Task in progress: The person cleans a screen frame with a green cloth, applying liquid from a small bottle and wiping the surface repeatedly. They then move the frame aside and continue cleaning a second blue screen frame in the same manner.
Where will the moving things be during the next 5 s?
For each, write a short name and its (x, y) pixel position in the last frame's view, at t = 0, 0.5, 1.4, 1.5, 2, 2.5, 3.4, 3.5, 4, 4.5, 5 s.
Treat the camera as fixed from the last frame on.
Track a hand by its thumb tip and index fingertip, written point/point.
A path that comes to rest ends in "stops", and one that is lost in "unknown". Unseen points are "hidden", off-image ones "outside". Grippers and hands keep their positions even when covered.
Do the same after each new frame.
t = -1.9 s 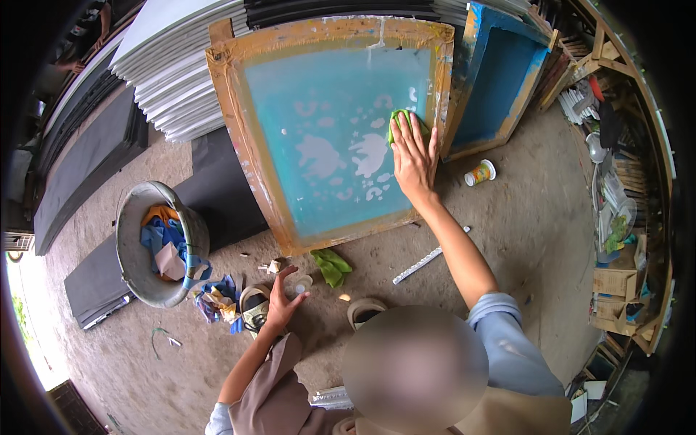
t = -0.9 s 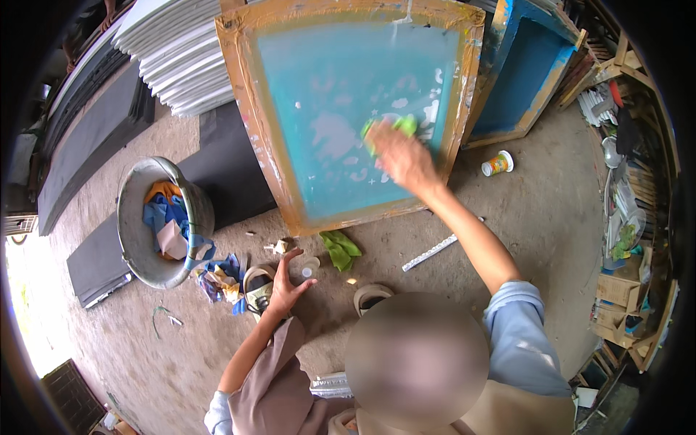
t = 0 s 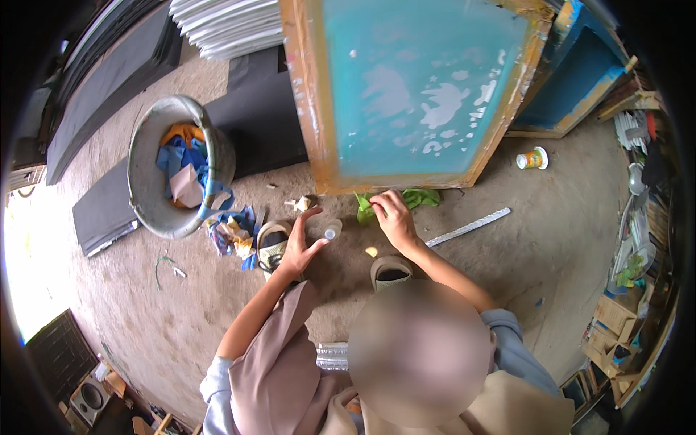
green cloth: (365, 208) (476, 75) (421, 109) (427, 96) (415, 126) (432, 131) (495, 59) (446, 91) (416, 131) (431, 117) (394, 140)
left hand: (329, 242)/(315, 210) (325, 146)/(289, 110) (328, 123)/(288, 97) unknown
right hand: (376, 204)/(376, 198) (455, 91)/(462, 81) (419, 120)/(411, 103) (425, 114)/(419, 96) (424, 133)/(413, 119) (435, 145)/(429, 131) (482, 83)/(478, 65) (445, 114)/(435, 96) (420, 141)/(408, 133) (437, 135)/(426, 120) (404, 145)/(387, 132)

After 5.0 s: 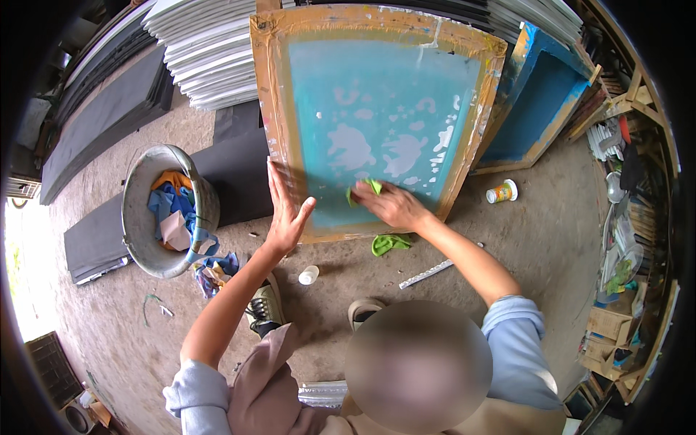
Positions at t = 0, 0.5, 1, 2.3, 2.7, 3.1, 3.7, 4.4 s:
green cloth: (389, 244) (389, 244) (389, 244) (389, 244) (389, 244) (386, 243) (431, 299) (382, 359)
green cloth: (364, 190) (364, 180) (409, 174) (378, 290) (354, 261) (356, 259) (348, 264) (348, 264)
left hand: (315, 199)/(271, 163) (320, 208)/(279, 167) (305, 217)/(304, 179) (369, 292)/(368, 263) (351, 270)/(343, 265) (360, 273)/(351, 256) (414, 262)/(409, 250) (310, 291)/(304, 255)
right hand: (374, 195)/(357, 184) (364, 193)/(358, 170) (387, 193)/(401, 171) (377, 285)/(378, 275) (411, 249)/(413, 242) (396, 238)/(400, 232) (440, 252)/(439, 239) (421, 287)/(418, 272)

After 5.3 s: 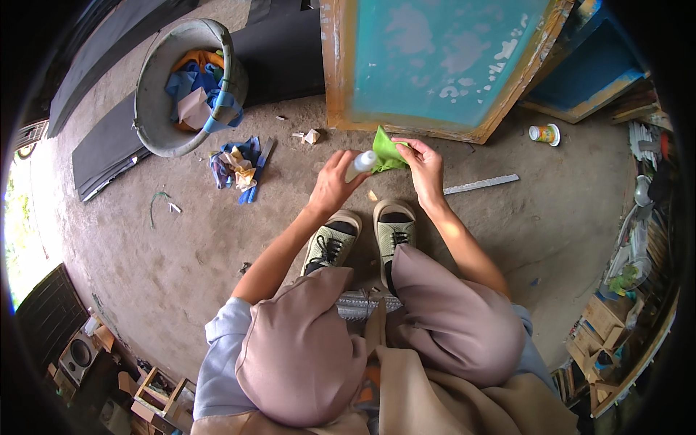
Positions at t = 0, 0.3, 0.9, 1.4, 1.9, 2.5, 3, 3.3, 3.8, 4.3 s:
green cloth: (386, 147) (386, 147) (392, 147) (445, 149) (472, 99) (476, 96) (446, 96) (456, 88) (463, 85) (454, 88)
small translucent plastic bottle: (361, 164) (378, 162) (390, 161) (347, 157) (341, 164) (341, 161) stops
left hand: (367, 175)/(359, 155) (378, 173)/(372, 151) (387, 175)/(384, 154) (356, 165)/(353, 144) (347, 172)/(346, 152) (347, 171)/(346, 150) (352, 174)/(348, 147) (357, 176)/(347, 145) (349, 170)/(331, 134) (344, 162)/(325, 132)
right hand: (398, 145)/(392, 141) (400, 148)/(393, 141) (409, 153)/(400, 143) (469, 146)/(461, 138) (439, 109)/(459, 87) (443, 107)/(452, 84) (430, 117)/(420, 96) (435, 114)/(423, 94) (443, 107)/(433, 87) (438, 112)/(436, 86)

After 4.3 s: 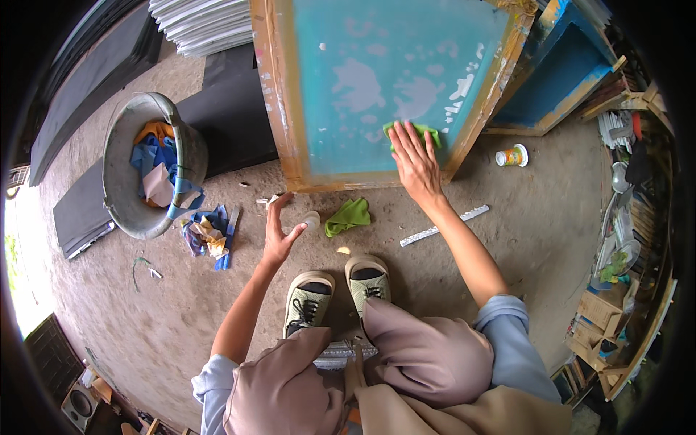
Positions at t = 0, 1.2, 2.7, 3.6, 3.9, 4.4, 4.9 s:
green cloth: (412, 134) (447, 137) (423, 136) (399, 183) (373, 206) stops
green cloth: (348, 216) (348, 216) (348, 216) (348, 216) (337, 221) (426, 134) (393, 159)
left hand: (308, 225)/(288, 195) (286, 218)/(266, 193) (296, 214)/(276, 189) (302, 222)/(282, 194) (301, 224)/(281, 195) (295, 224)/(276, 197) (295, 223)/(278, 198)
right hand: (398, 159)/(393, 134) (424, 157)/(414, 139) (403, 158)/(389, 142) (387, 203)/(378, 183) (348, 226)/(345, 210) (429, 150)/(436, 140) (406, 151)/(404, 147)

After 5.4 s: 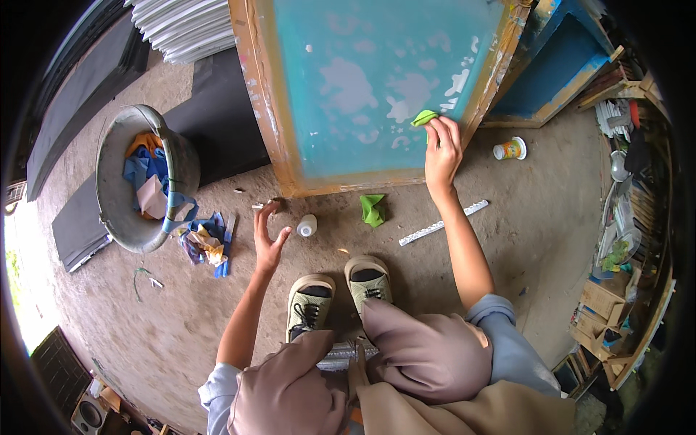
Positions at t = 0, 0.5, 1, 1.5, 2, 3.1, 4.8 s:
green cloth: (424, 117) (392, 75) (405, 78) (414, 132) (393, 117) (407, 78) (364, 174)
left hand: (292, 227)/(276, 205) (289, 226)/(274, 205) (286, 222)/(271, 202) (286, 221)/(270, 201) (283, 221)/(269, 201) (286, 197)/(266, 166) (269, 136)/(266, 117)
right hand: (429, 127)/(432, 119) (384, 123)/(384, 90) (403, 118)/(386, 98) (415, 124)/(415, 111) (386, 141)/(390, 112) (394, 108)/(388, 84) (368, 173)/(345, 165)

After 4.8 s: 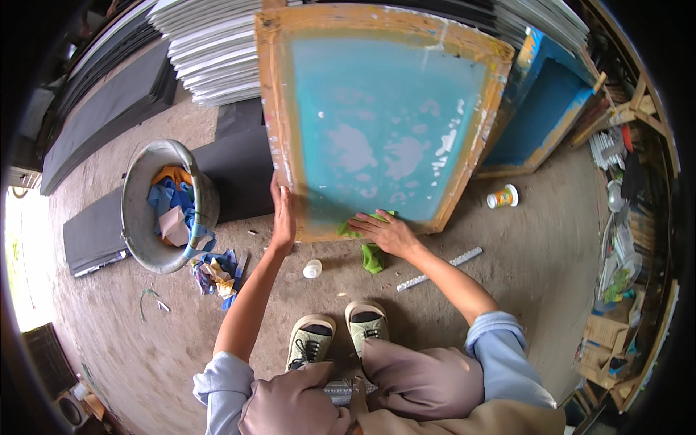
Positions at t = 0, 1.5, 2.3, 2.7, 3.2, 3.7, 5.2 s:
green cloth: (364, 225) (395, 163) (369, 209) (326, 107) (392, 217) (490, 78) (284, 146)
left hand: (283, 187)/(280, 170) (274, 182)/(280, 173) (263, 190)/(272, 167) (251, 194)/(274, 169) (247, 201)/(269, 170) (272, 203)/(271, 171) (246, 198)/(270, 179)
right hand: (368, 224)/(347, 216) (383, 179)/(389, 154) (369, 217)/(353, 204) (324, 140)/(318, 113) (385, 230)/(396, 205) (460, 95)/(492, 80) (303, 186)/(279, 168)

